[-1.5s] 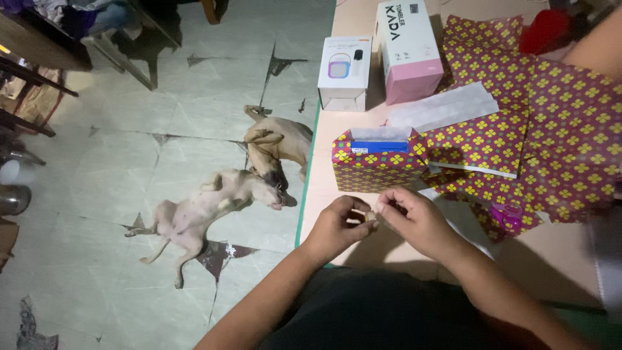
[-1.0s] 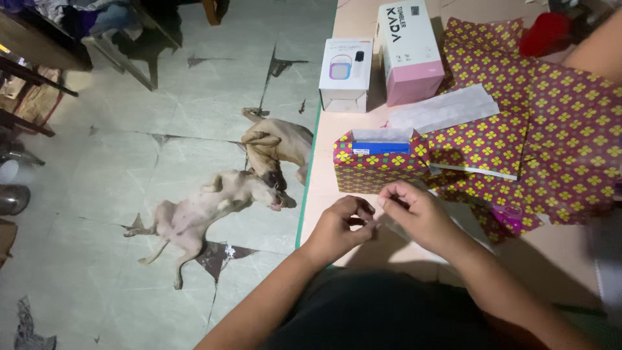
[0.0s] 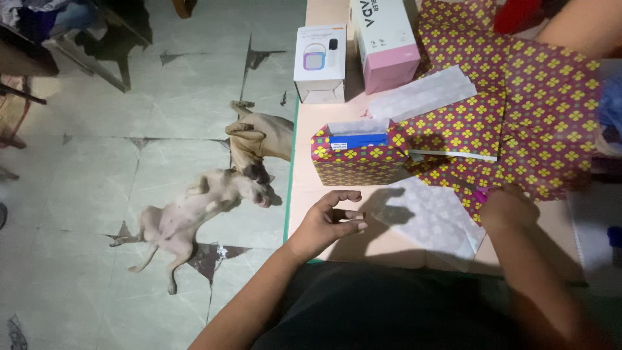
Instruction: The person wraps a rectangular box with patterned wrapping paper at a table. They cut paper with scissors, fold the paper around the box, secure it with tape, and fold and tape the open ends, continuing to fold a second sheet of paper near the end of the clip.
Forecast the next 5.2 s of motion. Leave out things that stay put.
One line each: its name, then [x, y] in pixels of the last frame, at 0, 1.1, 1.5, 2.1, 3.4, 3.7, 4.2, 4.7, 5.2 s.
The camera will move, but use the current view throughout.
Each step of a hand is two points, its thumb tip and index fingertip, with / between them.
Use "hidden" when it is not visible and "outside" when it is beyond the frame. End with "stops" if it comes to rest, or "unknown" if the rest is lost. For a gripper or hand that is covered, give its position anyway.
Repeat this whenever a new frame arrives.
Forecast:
small roll of clear tape: [358, 224] [348, 228] [355, 228] hidden [327, 223] stops
pink-handled scissors: [480, 195] [393, 231] [397, 229] [406, 213] stops
left hand: [360, 228]/[360, 199] [348, 243]/[355, 210] [355, 243]/[364, 212] [329, 233]/[341, 209] [335, 201]/[325, 177] [324, 159]/[305, 121] [333, 154]/[323, 122] [321, 147]/[319, 127] [337, 158]/[334, 137]
right hand: [488, 205]/[494, 194] [403, 250]/[416, 246] [405, 245]/[419, 243] [420, 220]/[427, 219] [391, 190]/[391, 186] [393, 150]/[416, 113] [391, 148]/[412, 110] [391, 149]/[416, 109] [388, 147]/[413, 105]

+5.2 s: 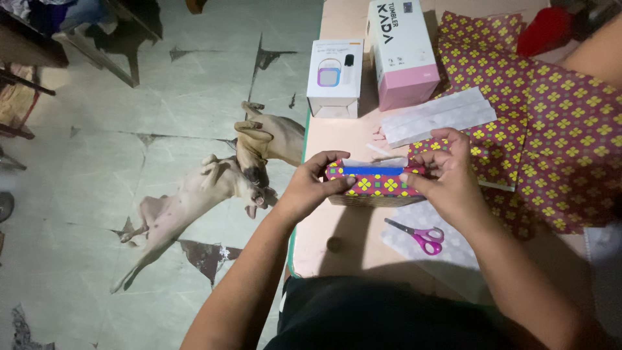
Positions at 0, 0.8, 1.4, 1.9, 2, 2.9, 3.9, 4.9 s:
left hand: [350, 184]/[347, 160] [353, 179]/[345, 150] [353, 180]/[345, 150] [364, 173]/[348, 145] [363, 172]/[350, 145] [335, 161]/[339, 159] [340, 165]/[342, 164] [367, 172]/[365, 158]
right hand: [404, 175]/[433, 133] [373, 176]/[377, 167] [373, 175]/[380, 161] [377, 175]/[397, 140] [379, 173]/[397, 140] [410, 161]/[401, 152] [404, 167]/[401, 161] [403, 162]/[401, 155]

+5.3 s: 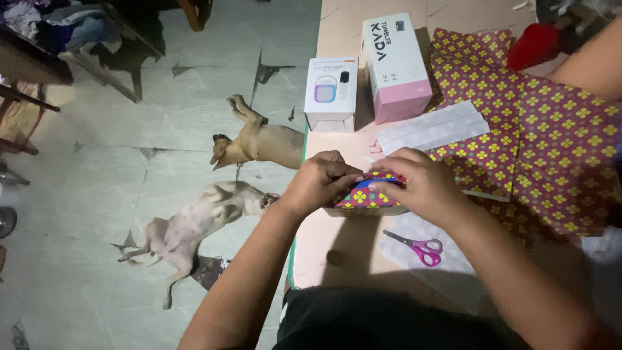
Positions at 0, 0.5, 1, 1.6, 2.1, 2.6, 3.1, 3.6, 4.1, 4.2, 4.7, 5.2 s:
left hand: [355, 180]/[359, 174] [363, 180]/[360, 175] [344, 179]/[346, 172] [336, 180]/[334, 171] [342, 207]/[337, 166] [340, 204]/[337, 168] [353, 208]/[350, 171] [352, 202]/[354, 175] [350, 188]/[353, 176] [351, 188]/[354, 176] [348, 201]/[350, 181] [348, 203]/[354, 177]
right hand: [377, 185]/[379, 170] [378, 180]/[377, 172] [389, 181]/[384, 164] [404, 172]/[405, 166] [410, 170]/[407, 165] [401, 180]/[398, 165] [398, 180]/[396, 171] [394, 190]/[393, 177] [382, 205]/[389, 179] [383, 203]/[388, 177] [385, 197]/[388, 183] [384, 196]/[388, 184]

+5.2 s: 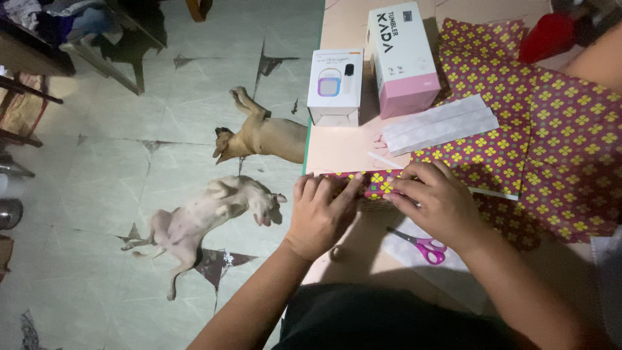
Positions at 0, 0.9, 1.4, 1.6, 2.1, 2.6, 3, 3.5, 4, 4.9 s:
box wrapped in floral paper: [373, 189] [379, 190] [378, 192] [379, 193] [375, 190] [378, 195] [379, 197] [382, 198] [389, 196] [387, 193]
small roll of clear tape: [336, 253] [336, 253] [334, 257] [340, 254] [391, 188] [387, 177] [388, 180] [384, 183] [384, 184] [386, 179]
left hand: [353, 204]/[359, 178] [364, 199]/[384, 180] [366, 194]/[379, 176] [367, 190]/[379, 175] [384, 200]/[387, 175] [381, 192]/[377, 177] [384, 196]/[381, 179] [382, 196]/[373, 180] [382, 190]/[386, 166] [381, 190]/[381, 156]
right hand: [390, 197]/[394, 185] [362, 264]/[362, 260] [342, 266]/[338, 258] [341, 256]/[347, 256] [399, 181]/[394, 178] [409, 174]/[397, 159] [404, 172]/[399, 167] [389, 173]/[385, 172] [392, 149]/[395, 150] [435, 256]/[442, 248]

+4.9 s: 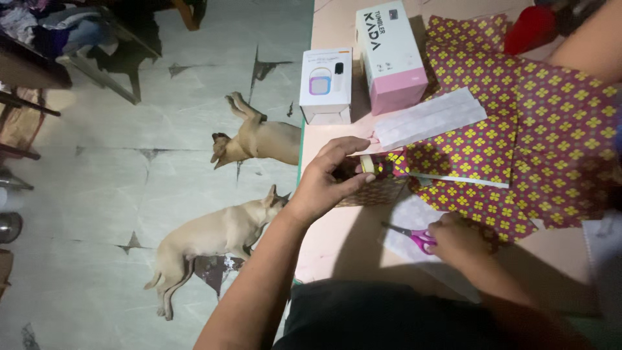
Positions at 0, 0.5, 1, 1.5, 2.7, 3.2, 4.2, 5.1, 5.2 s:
small roll of clear tape: [367, 165] [365, 170] [364, 172] [367, 172] [367, 171] [369, 173] [427, 197] [423, 220] [423, 220]
pink-handled scissors: [416, 236] [457, 201] [415, 162] [411, 161] [439, 198] stops
left hand: [368, 180]/[366, 146] [366, 186]/[367, 154] [366, 189]/[369, 156] [368, 192]/[372, 158] [367, 186]/[365, 132] [367, 191]/[359, 125] [364, 189]/[371, 150] [354, 191]/[354, 163] [357, 189]/[354, 167]
right hand: [429, 247]/[436, 238] [451, 213]/[460, 214] [424, 177]/[437, 169] [420, 175]/[443, 175] [422, 135]/[426, 129] [374, 139]/[372, 145] [423, 203]/[446, 182] [383, 184]/[395, 155] [383, 185]/[390, 155]

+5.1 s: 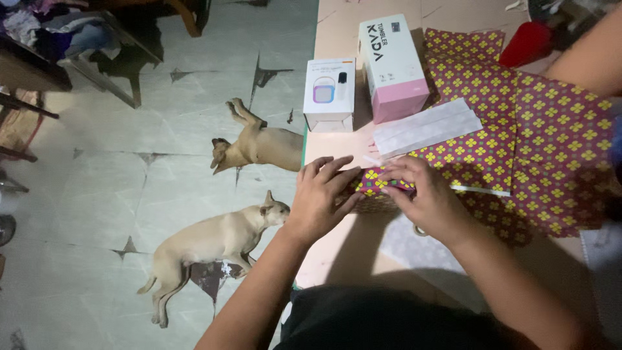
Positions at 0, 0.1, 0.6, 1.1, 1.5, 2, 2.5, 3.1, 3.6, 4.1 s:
box wrapped in floral paper: [372, 189] [371, 188] [373, 193] [373, 192] [374, 191] [375, 185] [371, 195] [369, 196] [336, 216] [349, 222]
left hand: [356, 198]/[356, 170] [359, 195]/[357, 174] [359, 197]/[352, 180] [358, 199]/[351, 182] [356, 197]/[355, 178] [351, 196]/[352, 172] [318, 183]/[328, 185] [317, 204]/[323, 178] [316, 206]/[321, 218] [323, 219]/[305, 203]
right hand: [384, 191]/[396, 162] [384, 192]/[391, 163] [368, 182]/[373, 180] [369, 180]/[373, 181] [369, 181]/[377, 163] [386, 159]/[394, 148] [415, 167]/[397, 187] [390, 232]/[394, 202] [374, 245]/[382, 219] [412, 193]/[416, 179]

